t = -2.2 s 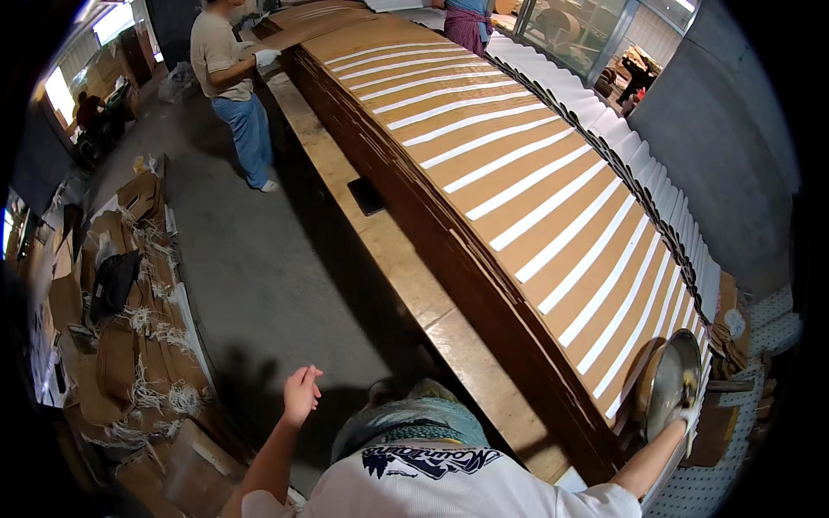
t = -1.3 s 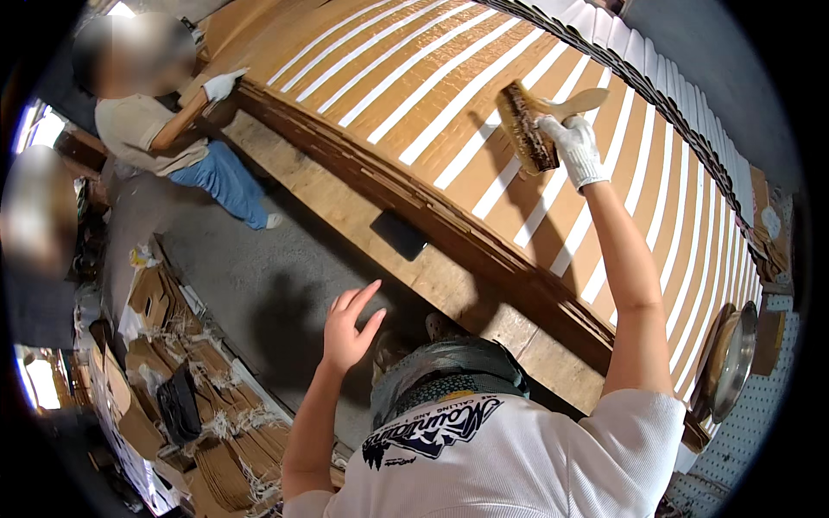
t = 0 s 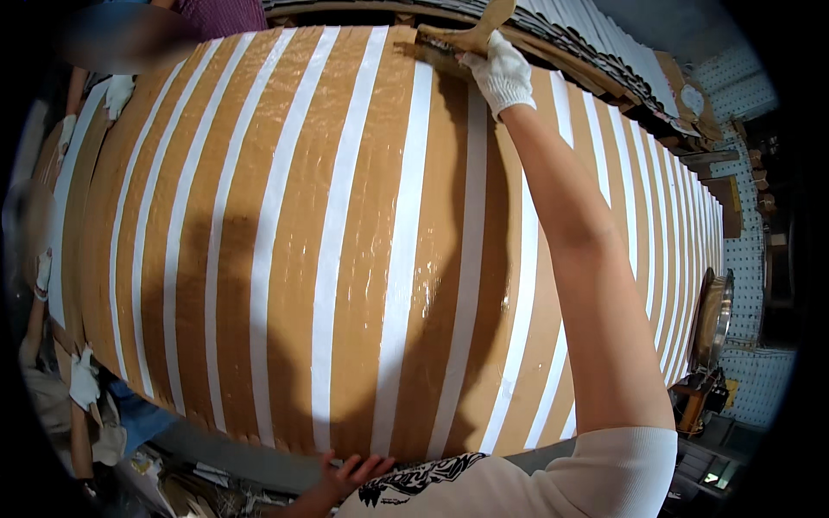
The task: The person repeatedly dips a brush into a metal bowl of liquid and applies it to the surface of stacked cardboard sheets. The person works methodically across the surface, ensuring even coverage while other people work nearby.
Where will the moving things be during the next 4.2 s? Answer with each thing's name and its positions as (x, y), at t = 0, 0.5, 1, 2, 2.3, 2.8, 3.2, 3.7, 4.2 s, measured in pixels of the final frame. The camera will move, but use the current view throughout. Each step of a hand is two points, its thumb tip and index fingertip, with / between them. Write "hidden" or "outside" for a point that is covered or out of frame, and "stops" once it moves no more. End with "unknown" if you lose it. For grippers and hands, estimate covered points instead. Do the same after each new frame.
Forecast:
wide wooden-handled brush: (462, 38) (418, 415) (442, 425) (531, 239) (521, 93) (518, 110) (517, 439) (533, 426) (574, 304)
left hand: (383, 465)/(391, 455) (377, 446)/(392, 441) (372, 446)/(393, 441) (415, 456)/(441, 443) (420, 456)/(432, 449) (418, 454)/(433, 450) (413, 451)/(439, 440) (424, 457)/(455, 441) (438, 445)/(460, 437)
right hand: (467, 56)/(477, 37) (446, 400)/(409, 391) (456, 423)/(449, 405) (538, 263)/(549, 238) (529, 112)/(537, 93) (536, 127)/(533, 109) (536, 418)/(526, 409) (550, 420)/(546, 407) (584, 325)/(596, 306)

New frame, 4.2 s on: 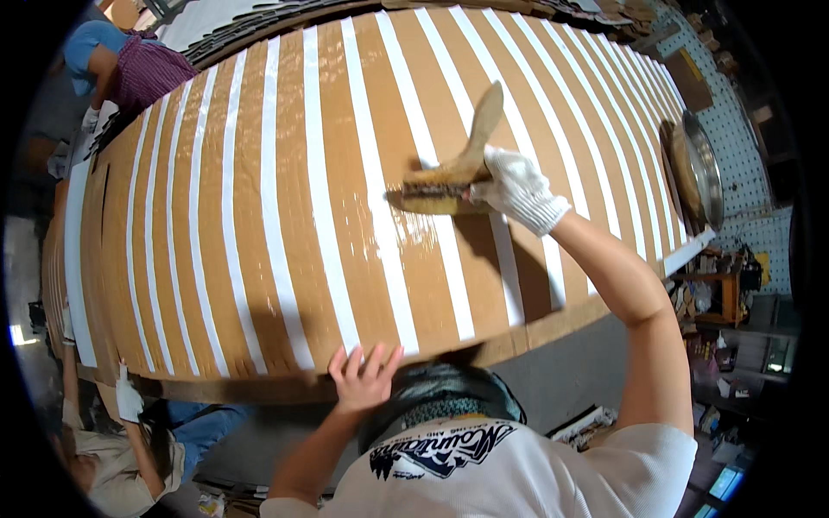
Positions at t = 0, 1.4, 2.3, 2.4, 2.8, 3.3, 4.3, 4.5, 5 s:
wide wooden-handled brush: (449, 177) (508, 263) (372, 379) (363, 362) (358, 363) (440, 319) (395, 14) outside outside
left hand: (385, 367)/(399, 351) (383, 372)/(399, 347) (301, 389)/(291, 360) (300, 388)/(289, 360) (298, 388)/(286, 361) (296, 379)/(286, 363) (308, 418)/(316, 390) (310, 422)/(319, 392) (312, 419)/(324, 392)
right hand: (473, 193)/(478, 171) (523, 267)/(514, 256) (381, 373)/(370, 355) (368, 366)/(351, 345) (372, 357)/(352, 342) (463, 326)/(450, 308) (415, 22)/(419, 7) (403, 2)/outside (346, 1)/outside

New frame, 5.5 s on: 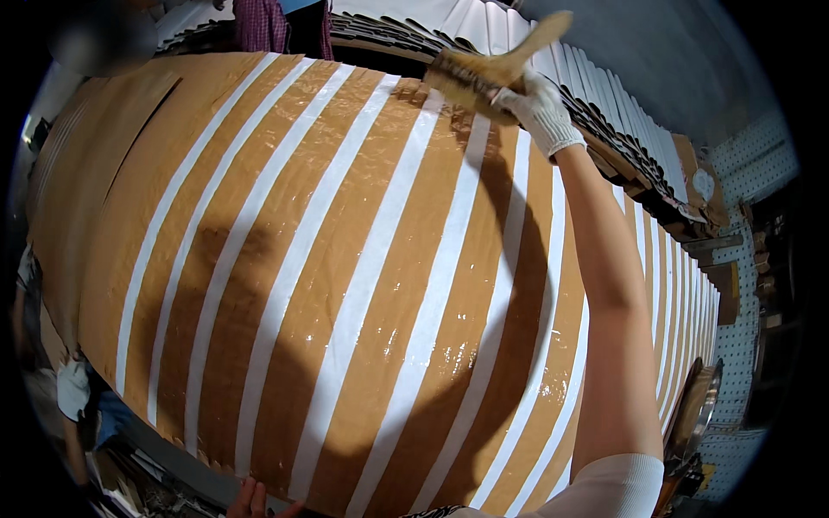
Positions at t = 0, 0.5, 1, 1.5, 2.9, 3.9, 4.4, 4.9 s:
wide wooden-handled brush: (482, 78) (393, 30) (397, 101) (644, 234) (579, 176) (635, 317) (503, 293) (454, 323)
left hand: (269, 506)/(298, 500) (289, 503)/(315, 499) (301, 505)/(309, 491) (274, 486)/(294, 480) (288, 491)/(305, 487) (284, 482)/(300, 477) stops
right hand: (489, 96)/(497, 77) (382, 33)/(398, 36) (389, 101)/(418, 93) (644, 215)/(652, 232) (562, 183)/(567, 194) (639, 311)/(638, 320) (489, 305)/(495, 297) (461, 341)/(474, 312)

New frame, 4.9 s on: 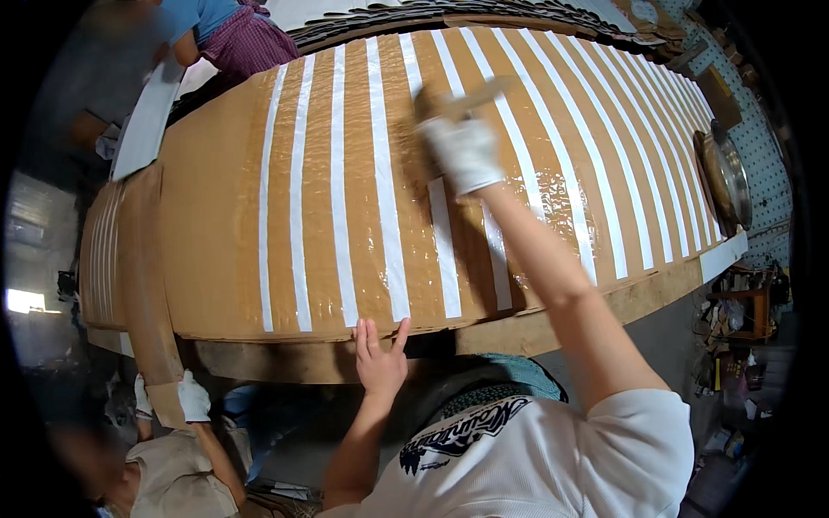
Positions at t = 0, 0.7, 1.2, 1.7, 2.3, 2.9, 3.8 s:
wide wooden-handled brush: (438, 119) (610, 194) (457, 212) (478, 221) (604, 243) (559, 208) (517, 46)
left hand: (396, 349)/(407, 321) (398, 362)/(409, 330) (351, 350)/(346, 323) (355, 350)/(349, 323) (347, 357)/(342, 327) (421, 351)/(436, 323) (420, 379)/(432, 342)
right hand: (444, 121)/(448, 113) (604, 190)/(614, 198) (457, 223)/(461, 218) (474, 235)/(474, 227) (601, 242)/(607, 254) (563, 215)/(561, 200) (508, 49)/(507, 49)

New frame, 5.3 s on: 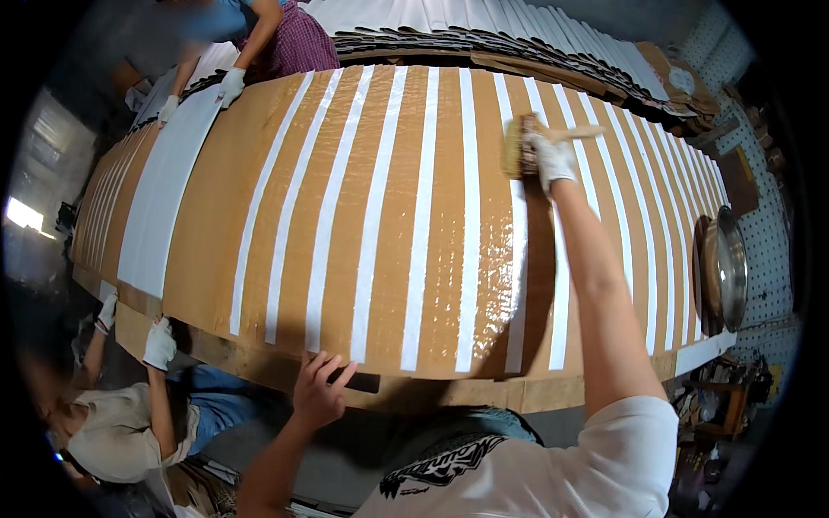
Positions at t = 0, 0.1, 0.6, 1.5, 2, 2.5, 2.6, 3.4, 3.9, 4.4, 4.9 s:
wide wooden-handled brush: (528, 141) (564, 153) (433, 221) (735, 263) (731, 258) (718, 236) (691, 236) (526, 102) (517, 143) (561, 253) (592, 234)
left hand: (337, 392)/(355, 368) (340, 391)/(358, 365) (332, 383)/(350, 359) (550, 389)/(560, 369) (557, 398)/(566, 376) (524, 390)/(549, 363) (517, 389)/(543, 360) (505, 405)/(518, 388) (509, 397)/(522, 382) (502, 390)/(527, 365) (499, 389)/(528, 359)
right hand: (525, 132)/(531, 136) (560, 140)/(572, 144) (439, 231)/(455, 224) (733, 266)/(726, 279) (736, 257)/(732, 252) (724, 241)/(716, 235) (697, 244)/(689, 238) (539, 109)/(538, 101) (540, 155)/(530, 137) (573, 276)/(563, 257) (592, 258)/(596, 243)

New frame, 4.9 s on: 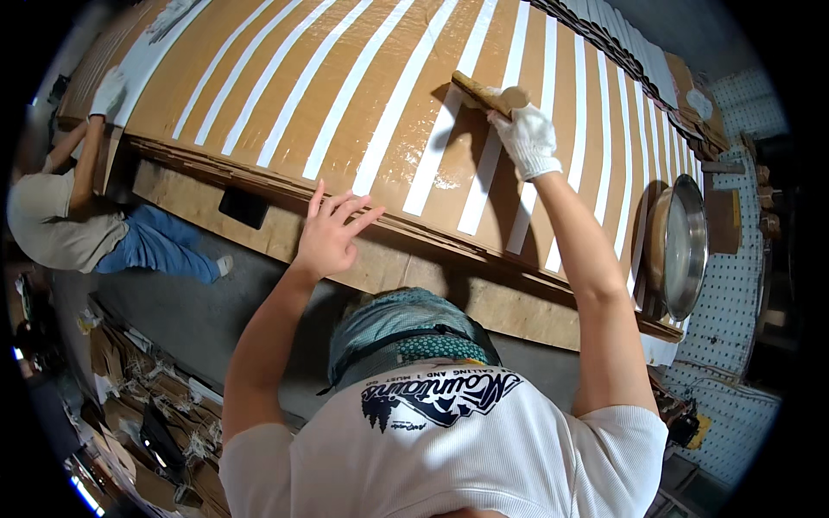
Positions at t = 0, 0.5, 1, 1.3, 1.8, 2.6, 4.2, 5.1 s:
wide wooden-handled brush: (486, 96) (503, 137) (502, 72) (513, 11) (502, 28) (452, 183) (499, 153) outside
left hand: (347, 239)/(381, 210) (353, 240)/(386, 212) (369, 251)/(392, 232) (356, 270)/(376, 259) (366, 262)/(383, 248) (346, 228)/(367, 198) (331, 232)/(366, 205) (311, 269)/(347, 244)
right hand: (481, 119)/(492, 109) (506, 161)/(503, 139) (512, 85)/(516, 71) (520, 20)/(523, 12) (514, 39)/(513, 31) (470, 193)/(464, 173) (511, 170)/(520, 156) outside

